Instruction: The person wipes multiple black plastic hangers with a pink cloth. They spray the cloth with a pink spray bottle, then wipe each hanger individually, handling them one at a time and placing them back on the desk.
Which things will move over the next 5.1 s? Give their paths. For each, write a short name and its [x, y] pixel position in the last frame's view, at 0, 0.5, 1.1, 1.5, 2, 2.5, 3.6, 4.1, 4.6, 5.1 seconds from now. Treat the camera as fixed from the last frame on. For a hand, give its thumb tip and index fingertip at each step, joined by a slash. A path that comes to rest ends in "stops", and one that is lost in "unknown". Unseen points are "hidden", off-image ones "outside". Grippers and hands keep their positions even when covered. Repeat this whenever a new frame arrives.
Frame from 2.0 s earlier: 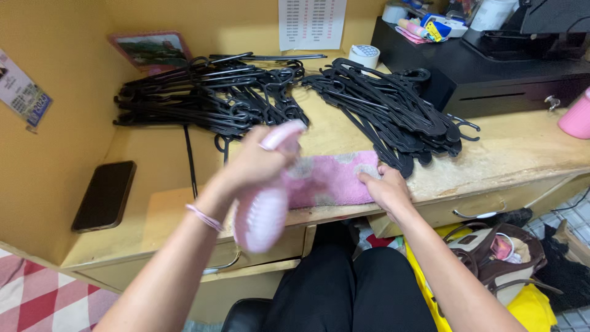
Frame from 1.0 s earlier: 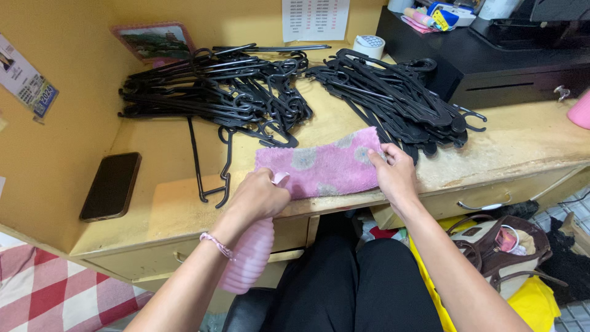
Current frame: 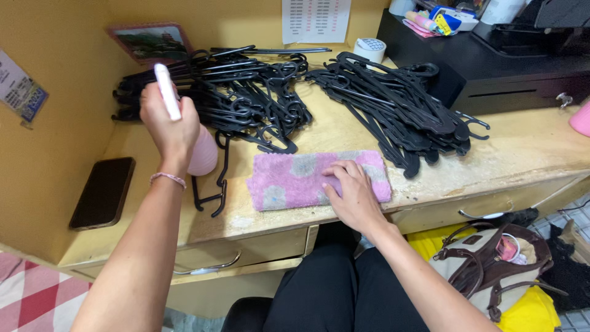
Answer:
pink cloth with grey spots: [315, 180] [315, 180] [315, 180] [315, 180] [315, 180] [315, 180] [315, 180] [332, 180] [321, 224] [323, 222]
black plastic hanger: hidden hidden hidden hidden hidden [283, 89] [360, 90] [391, 121] [421, 168] [371, 165]
left hand: [180, 98]/[172, 95] [212, 109]/[177, 94] [287, 94]/[281, 91] [291, 94]/[272, 76] [281, 87]/[269, 86] [278, 95]/[257, 76] [280, 94]/[262, 78] [321, 177]/[317, 154] [304, 219]/[296, 208] [304, 220]/[326, 204]
right hand: [325, 185]/[325, 173] [323, 185]/[323, 173] [327, 170]/[327, 166] [309, 117]/[310, 115] [285, 97]/[292, 105] [280, 104]/[300, 93] [397, 99]/[399, 110] [444, 149]/[442, 158] [478, 206]/[471, 225] [395, 215]/[381, 227]

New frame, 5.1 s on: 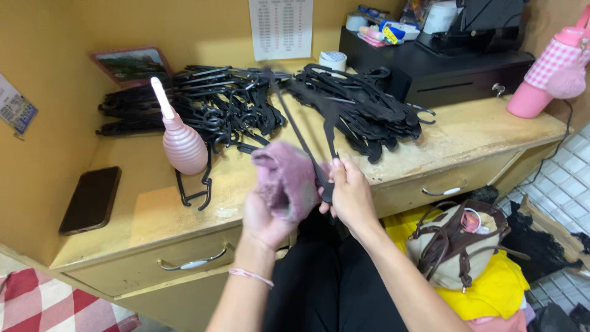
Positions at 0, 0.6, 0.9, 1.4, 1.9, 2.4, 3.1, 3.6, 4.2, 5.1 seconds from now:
pink cloth with grey spots: [285, 180] [259, 177] [297, 163] [274, 128] [248, 114] [302, 149] [268, 105] [250, 125] [316, 150] [239, 119]
black plastic hanger: [313, 124] [285, 98] [283, 109] [296, 133] [288, 134] [292, 114] [294, 117] [282, 129] [301, 108] [286, 132]
left hand: [265, 172]/[283, 159] [270, 164]/[289, 160] [300, 164]/[302, 153] [257, 120]/[275, 114] [230, 109]/[246, 106] [287, 141]/[292, 134] [255, 98]/[256, 98] [236, 113]/[246, 113] [307, 152]/[312, 144] [232, 113]/[235, 116]
right hand: [336, 161]/[328, 174] [302, 153]/[311, 160] [300, 177]/[307, 168] [317, 180]/[317, 184] [328, 184]/[326, 195] [320, 169]/[319, 173] [320, 156]/[317, 172] [315, 166]/[313, 181] [327, 166]/[323, 177] [328, 178]/[326, 193]

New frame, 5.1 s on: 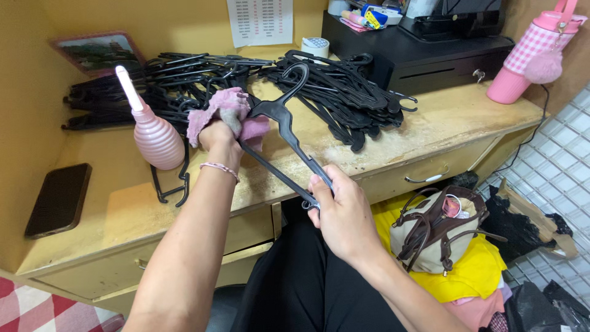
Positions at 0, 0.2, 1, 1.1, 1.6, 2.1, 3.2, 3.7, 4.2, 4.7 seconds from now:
pink cloth with grey spots: [226, 114] [228, 116] [239, 144] [248, 144] [289, 143] [286, 166] [239, 169] [272, 182] [278, 198] [226, 183]
black plastic hanger: [272, 129] [276, 129] [317, 73] [313, 78] [294, 63] [333, 80] [348, 73] [337, 76] [331, 81] [334, 82]
left hand: [218, 108]/[221, 111] [226, 101]/[231, 103] [241, 132]/[257, 126] [249, 133]/[265, 126] [278, 132]/[289, 129] [269, 140]/[285, 152] [262, 148]/[264, 140] [264, 162]/[263, 155] [270, 183]/[271, 173] [223, 165]/[238, 156]
right hand: [315, 176]/[314, 192] [324, 177]/[318, 191] [353, 123]/[337, 130] [334, 127]/[324, 130] [313, 146]/[316, 149] [316, 106]/[312, 114] [326, 90]/[319, 101] [314, 101]/[308, 114] [312, 107]/[308, 118] [352, 74]/[355, 116]

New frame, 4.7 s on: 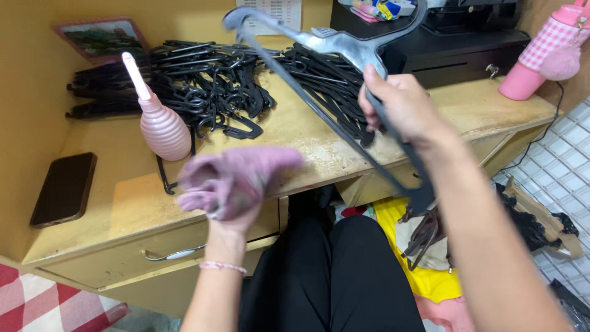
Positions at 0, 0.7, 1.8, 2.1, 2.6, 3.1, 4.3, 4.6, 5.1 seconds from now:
pink cloth with grey spots: [232, 178] [262, 158] [288, 169] [303, 171] [300, 172] [260, 187] [286, 156] [267, 128] [317, 175]
black plastic hanger: [348, 76] [343, 101] [308, 71] [322, 63] [329, 62] [288, 69] [293, 107] [293, 119] [326, 91]
left hand: [230, 159]/[245, 150] [243, 145]/[249, 139] [263, 131]/[277, 156] [283, 144]/[294, 144] [295, 141]/[290, 141] [251, 167]/[271, 160] [287, 135]/[288, 136] [265, 113]/[266, 111] [317, 156]/[323, 157]
right hand: [368, 68]/[369, 112] [343, 91]/[369, 73] [326, 88]/[316, 118] [353, 69]/[336, 101] [345, 77]/[333, 107] [315, 87]/[310, 113] [309, 126]/[310, 150] [306, 143]/[302, 167] [345, 97]/[337, 128]

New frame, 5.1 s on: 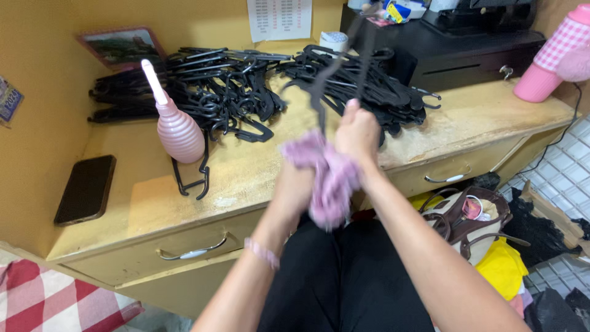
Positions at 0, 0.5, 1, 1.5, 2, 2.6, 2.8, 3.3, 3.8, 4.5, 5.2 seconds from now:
pink cloth with grey spots: [324, 175] [316, 182] [314, 190] [297, 149] [293, 159] [278, 144] [305, 163] [309, 167] [253, 137] [314, 166] [317, 185]
black plastic hanger: [334, 92] [316, 97] [329, 110] [318, 152] [317, 133] [331, 150] [339, 162] [346, 158] [331, 149] [347, 142] [349, 140]
left hand: [324, 156]/[330, 157] [316, 163]/[324, 156] [305, 166]/[313, 167] [286, 134]/[288, 131] [284, 143]/[293, 140] [269, 123]/[281, 126] [307, 142]/[306, 139] [314, 145]/[315, 136] [251, 135]/[270, 131] [314, 145]/[320, 145] [317, 169]/[313, 171]
right hand: [353, 98]/[345, 129] [341, 115]/[335, 139] [360, 98]/[347, 122] [338, 136]/[332, 152] [348, 115]/[342, 137] [341, 106]/[352, 129] [333, 109]/[333, 119] [340, 101]/[334, 109] [335, 94]/[324, 104] [333, 83]/[326, 96] [338, 88]/[329, 100]

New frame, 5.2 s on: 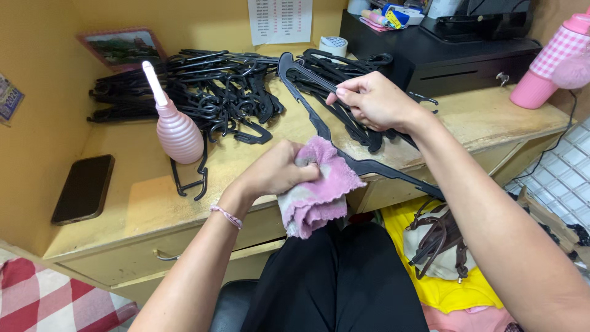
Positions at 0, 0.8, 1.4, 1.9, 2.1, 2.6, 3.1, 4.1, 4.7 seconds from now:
pink cloth with grey spots: [317, 187] [273, 121] [268, 130] [280, 141] [285, 158] [298, 168] [275, 155] [288, 136] [257, 155]
black plastic hanger: [348, 143] [334, 128] [325, 123] [327, 110] [329, 113] [327, 119] [339, 124] [326, 151] [320, 119]
left hand: [317, 172]/[313, 173] [255, 117]/[258, 113] [253, 131]/[258, 127] [260, 128]/[265, 133] [274, 139]/[278, 142] [292, 150]/[295, 147] [253, 149]/[261, 146] [276, 120]/[280, 129] [243, 128]/[255, 125]
right hand: [338, 92]/[329, 104] [368, 79]/[351, 81] [306, 129]/[308, 130] [314, 102]/[323, 118] [314, 111]/[319, 117] [311, 126]/[317, 133] [324, 116]/[326, 133] [302, 165]/[314, 166] [352, 129]/[343, 119]

